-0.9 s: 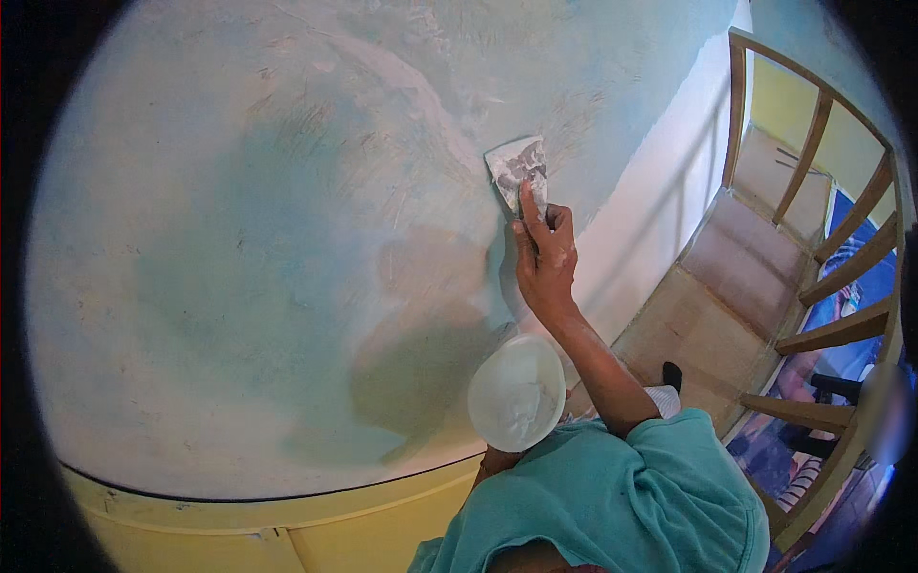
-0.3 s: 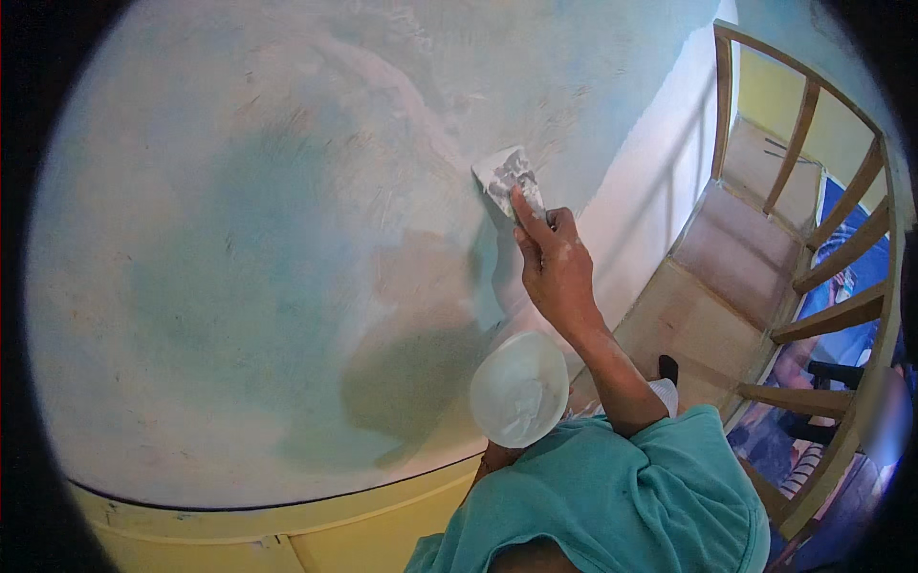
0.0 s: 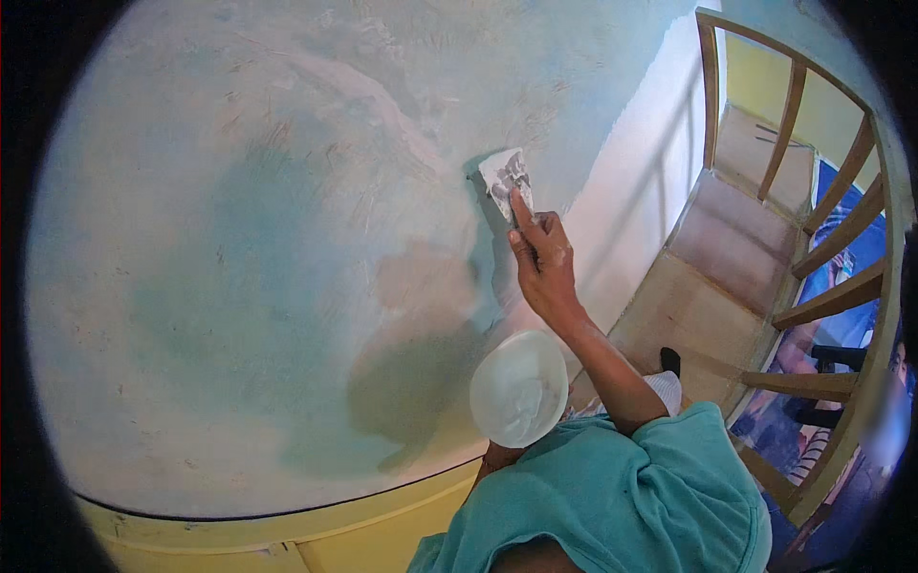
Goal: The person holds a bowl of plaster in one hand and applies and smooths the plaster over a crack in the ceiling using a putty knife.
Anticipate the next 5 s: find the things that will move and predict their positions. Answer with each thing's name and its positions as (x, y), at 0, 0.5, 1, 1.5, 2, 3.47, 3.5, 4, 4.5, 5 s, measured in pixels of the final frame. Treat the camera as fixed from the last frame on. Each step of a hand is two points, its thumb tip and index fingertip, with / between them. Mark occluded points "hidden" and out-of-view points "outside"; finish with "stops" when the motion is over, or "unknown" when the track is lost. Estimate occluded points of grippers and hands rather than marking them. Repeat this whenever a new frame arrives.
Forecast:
putty knife: (509, 186) (505, 185) (493, 192) (497, 197) (491, 184) (553, 182) (549, 175) (537, 139) (538, 148) (532, 161)
white plastic plaster bowl: (518, 388) (494, 416) (492, 431) (503, 422) (502, 428) (522, 414) (523, 413) (585, 366) (581, 368) (571, 375)
left hand: (498, 386)/(542, 374) (490, 417)/(533, 398) (475, 424)/(526, 406) (481, 411)/(536, 401) (476, 413)/(531, 403) (518, 397)/(570, 378) (524, 394)/(576, 373) (585, 359)/(626, 323) (585, 364)/(624, 330) (557, 375)/(601, 349)
right hand: (512, 235)/(513, 195) (483, 239)/(501, 196) (471, 243)/(497, 199) (486, 256)/(505, 201) (471, 238)/(495, 190) (555, 190)/(577, 189) (552, 184)/(576, 180) (539, 160)/(554, 122) (537, 165)/(553, 130) (533, 182)/(556, 148)

